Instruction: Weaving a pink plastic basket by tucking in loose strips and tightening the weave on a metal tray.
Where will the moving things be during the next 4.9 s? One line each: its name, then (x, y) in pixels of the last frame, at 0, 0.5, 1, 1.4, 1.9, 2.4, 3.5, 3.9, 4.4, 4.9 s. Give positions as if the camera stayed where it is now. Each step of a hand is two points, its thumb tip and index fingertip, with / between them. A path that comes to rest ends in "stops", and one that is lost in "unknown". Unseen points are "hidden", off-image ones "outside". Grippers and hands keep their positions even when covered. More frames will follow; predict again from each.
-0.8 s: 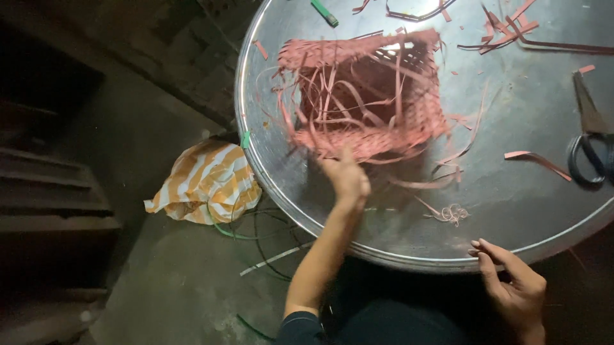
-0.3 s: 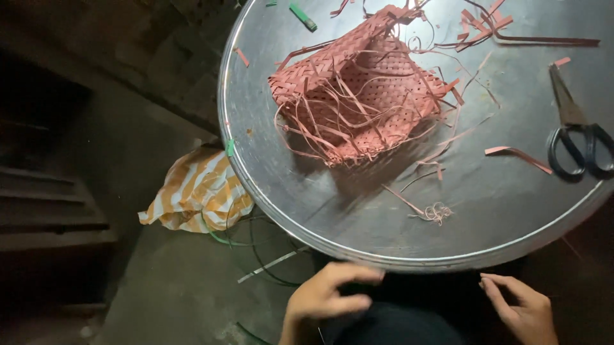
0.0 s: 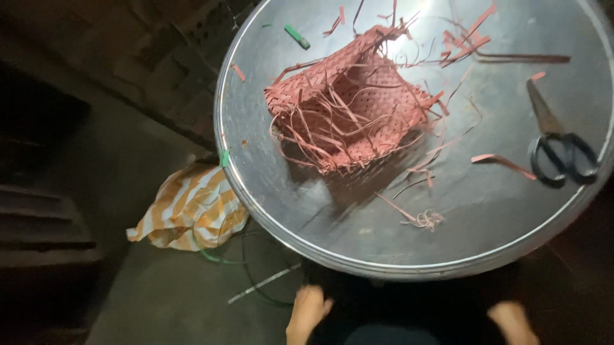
pink woven plastic basket: (349, 103) (349, 103) (349, 103) (349, 103) (349, 103) (349, 103) (401, 97) (399, 107) (379, 132) (388, 123)
left hand: (334, 302)/(323, 299) (354, 277)/(335, 258) (340, 282)/(337, 265) (333, 284)/(321, 275) (297, 271)/(285, 269) (275, 159)/(276, 146) (364, 158)/(352, 112) (323, 149)/(314, 113) (318, 188)/(315, 169) (350, 179)/(316, 144)
right hand: (498, 299)/(503, 304) (474, 313)/(487, 304) (466, 241)/(474, 229) (520, 198)/(517, 187) unknown

